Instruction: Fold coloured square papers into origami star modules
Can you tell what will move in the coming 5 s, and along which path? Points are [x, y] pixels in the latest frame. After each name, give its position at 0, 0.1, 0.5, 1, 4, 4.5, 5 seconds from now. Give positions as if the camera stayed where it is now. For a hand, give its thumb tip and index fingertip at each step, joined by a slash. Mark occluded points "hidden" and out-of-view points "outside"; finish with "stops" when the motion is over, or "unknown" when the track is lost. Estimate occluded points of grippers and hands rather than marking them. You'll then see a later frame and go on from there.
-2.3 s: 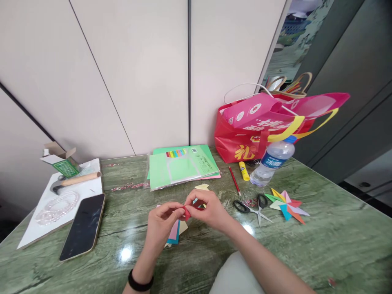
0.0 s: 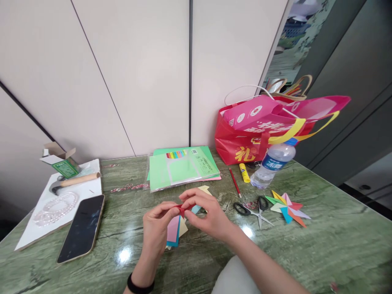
red folded origami module: [181, 210] [181, 210] [182, 209] [183, 208] [193, 200] [195, 196] [187, 202]
right hand: [185, 214]/[182, 212] [184, 216]/[183, 214] [185, 211]/[183, 215] [184, 210]/[187, 206] [193, 192]/[193, 195] [197, 188]/[196, 190] [188, 203]/[189, 196]

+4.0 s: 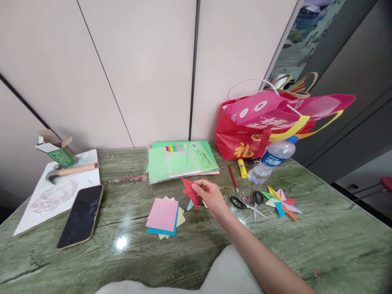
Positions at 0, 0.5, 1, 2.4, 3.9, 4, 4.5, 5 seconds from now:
red folded origami module: [191, 193] [193, 188] [186, 194] [182, 190] [207, 177] [206, 180] [211, 183] [210, 187]
right hand: [192, 184]/[191, 188] [196, 181]/[195, 183] [186, 195]/[188, 188] [188, 190]/[184, 190] [208, 177]/[207, 172] [207, 180]/[205, 174] [213, 182]/[212, 179] [204, 187]/[203, 189]

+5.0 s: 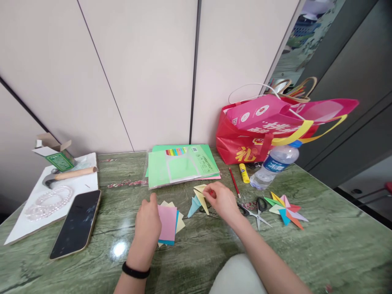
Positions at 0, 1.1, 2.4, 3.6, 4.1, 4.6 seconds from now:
pink square paper: [167, 222] [180, 197] [174, 196] [180, 192] stops
left hand: [152, 213]/[155, 198] [170, 191]/[169, 191] [170, 200]/[171, 191] [175, 195]/[170, 189] stops
right hand: [206, 193]/[204, 195] [185, 225]/[180, 202] [177, 212]/[179, 203] [184, 192]/[183, 187] stops

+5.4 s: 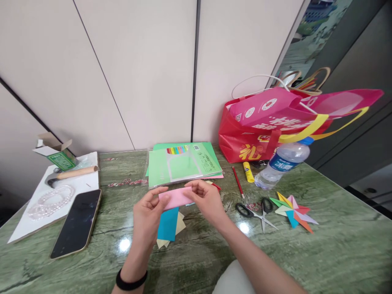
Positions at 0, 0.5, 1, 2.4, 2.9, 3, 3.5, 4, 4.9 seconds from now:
left hand: [172, 196]/[167, 189] [175, 196]/[170, 193] [175, 197]/[171, 191] [185, 204]/[181, 198] [181, 200]/[180, 198] [180, 200]/[180, 199] [177, 199]/[175, 187] [174, 200]/[179, 197] [171, 197]/[174, 193]
right hand: [184, 192]/[185, 188] [184, 192]/[186, 189] [184, 193]/[185, 192] [185, 193]/[183, 195] [186, 192]/[185, 194] [186, 192]/[185, 194] [184, 196]/[183, 197] [179, 201]/[182, 185] [177, 207]/[182, 196]

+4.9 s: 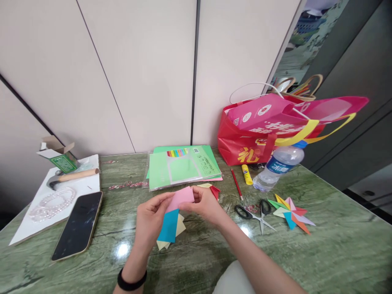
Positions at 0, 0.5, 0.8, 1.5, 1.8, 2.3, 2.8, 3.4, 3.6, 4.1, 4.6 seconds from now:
pink square paper: [181, 198] [178, 197] [175, 196] [180, 200] [180, 199] [172, 196] [176, 198] [183, 190] [182, 192] [180, 197] [173, 198]
left hand: [172, 199]/[175, 195] [170, 197]/[170, 193] [167, 196]/[167, 192] [180, 204]/[179, 194] [179, 205]/[179, 197] [174, 203]/[169, 193] [176, 207]/[172, 197] [164, 193]/[162, 191] [169, 194]/[170, 193] [179, 200]/[182, 196] [171, 196]/[172, 194]
right hand: [178, 208]/[182, 197] [181, 207]/[185, 198] [182, 201]/[183, 196] [183, 209]/[181, 197] [186, 207]/[184, 197] [189, 190]/[191, 188] [183, 200]/[183, 193] [190, 193]/[188, 183] [189, 195]/[184, 183] [191, 195]/[181, 186] [179, 210]/[178, 202]

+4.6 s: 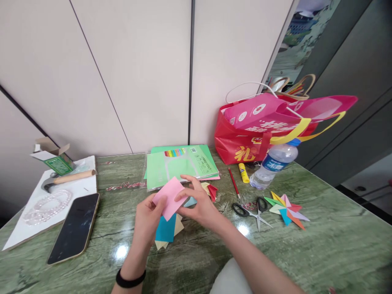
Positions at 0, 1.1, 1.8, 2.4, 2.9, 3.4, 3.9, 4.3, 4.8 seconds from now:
pink square paper: [171, 198] [178, 190] [181, 200] [181, 199] [181, 200] [181, 199] [180, 199] [181, 201] [178, 198]
left hand: [169, 196]/[169, 194] [176, 199]/[178, 194] [175, 199]/[174, 193] [174, 199]/[173, 196] [175, 201]/[173, 194] [175, 203]/[173, 197] [175, 202]/[172, 199] [175, 205]/[174, 198] [178, 205]/[178, 204]
right hand: [177, 210]/[175, 202] [175, 201]/[182, 196] [178, 200]/[185, 178] [179, 202]/[181, 190] [179, 201]/[182, 191] [180, 202]/[183, 191] [179, 202]/[182, 191] [180, 203]/[181, 191] [180, 203]/[182, 195]

